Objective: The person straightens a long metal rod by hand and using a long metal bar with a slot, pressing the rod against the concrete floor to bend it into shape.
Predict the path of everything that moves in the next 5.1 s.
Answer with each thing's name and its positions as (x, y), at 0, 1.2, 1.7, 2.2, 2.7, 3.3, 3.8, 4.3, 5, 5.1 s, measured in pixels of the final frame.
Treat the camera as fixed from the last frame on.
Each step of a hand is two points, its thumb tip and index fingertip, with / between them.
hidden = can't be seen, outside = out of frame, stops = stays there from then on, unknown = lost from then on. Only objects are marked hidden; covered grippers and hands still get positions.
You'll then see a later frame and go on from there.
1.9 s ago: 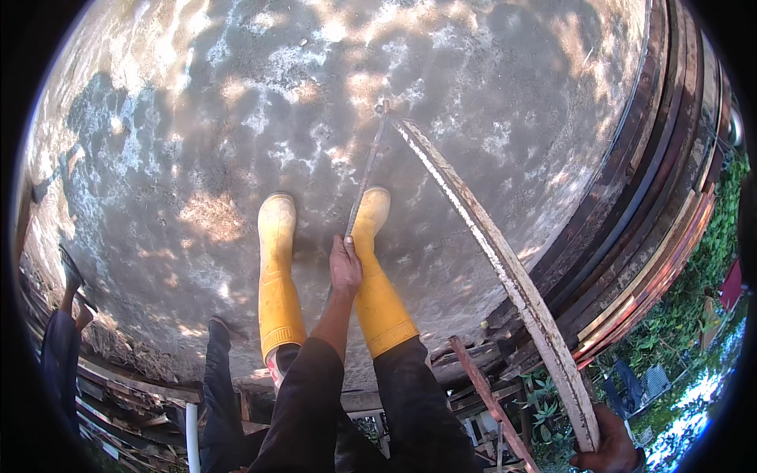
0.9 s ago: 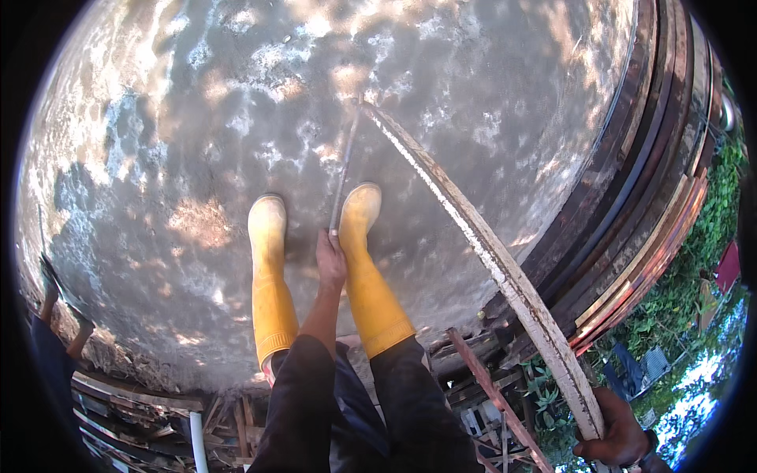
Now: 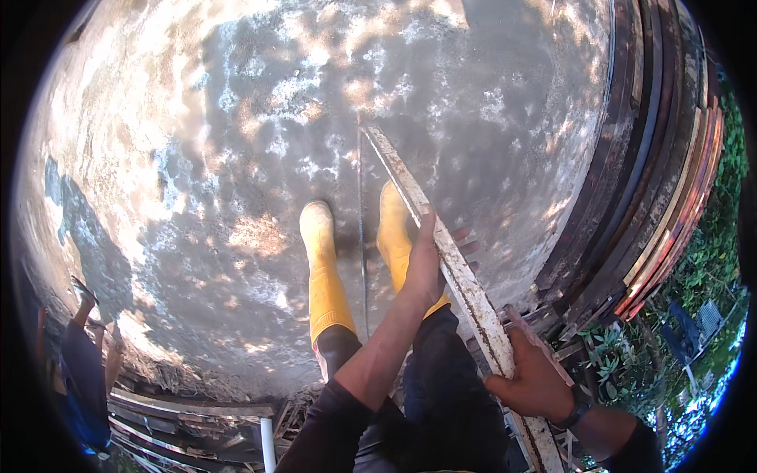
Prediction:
long whitish slotted metal bar: (455, 270) (370, 397) (373, 395) (376, 391) (505, 454) (528, 420) (610, 272) (616, 241) (617, 294) (601, 291)
left hand: (421, 212)/(435, 221) (368, 332)/(340, 325) (371, 332)/(343, 326) (384, 327)/(355, 323) (230, 389)/(223, 367) (263, 440)/(265, 429) (411, 431)/(411, 420) outside unknown
right hand: (487, 377)/(500, 338) outside outside outside outside/(498, 471) (550, 436)/(545, 433) (615, 328)/(615, 319) (637, 274)/(638, 253) (610, 305)/(607, 286) (615, 294)/(612, 277)

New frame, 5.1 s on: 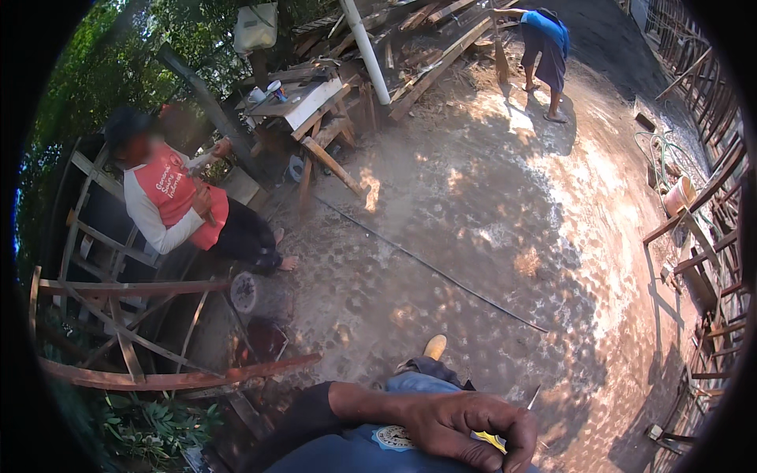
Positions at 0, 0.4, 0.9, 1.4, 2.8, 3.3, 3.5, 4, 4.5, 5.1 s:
long whitish slotted metal bar: (533, 399) (510, 446) (508, 457) outside hidden hidden hidden hidden (456, 445) (442, 449)
left hand: outside outside (513, 425)/(520, 412) (495, 349)/(489, 345) (408, 395)/(401, 396) (308, 379)/(306, 381) (204, 383)/(199, 402) (140, 382)/(138, 402) (147, 366)/(146, 380) (148, 364)/(148, 370)
right hand: (498, 426)/(492, 430) (455, 472)/outside outside outside (518, 426)/(522, 427) (473, 371)/(474, 370) (446, 355)/(452, 354) (469, 356)/(474, 355) (464, 416)/(471, 416) (434, 414)/(442, 413)

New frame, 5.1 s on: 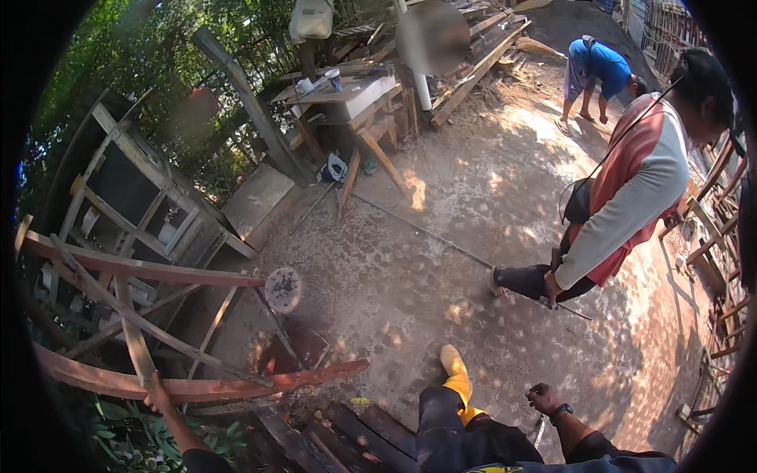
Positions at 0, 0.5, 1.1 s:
left hand: (155, 372)/(153, 380) (149, 380)/(150, 396) (135, 381)/(140, 389)
right hand: (528, 395)/(531, 394) (485, 402)/(490, 409) (481, 359)/(465, 366)

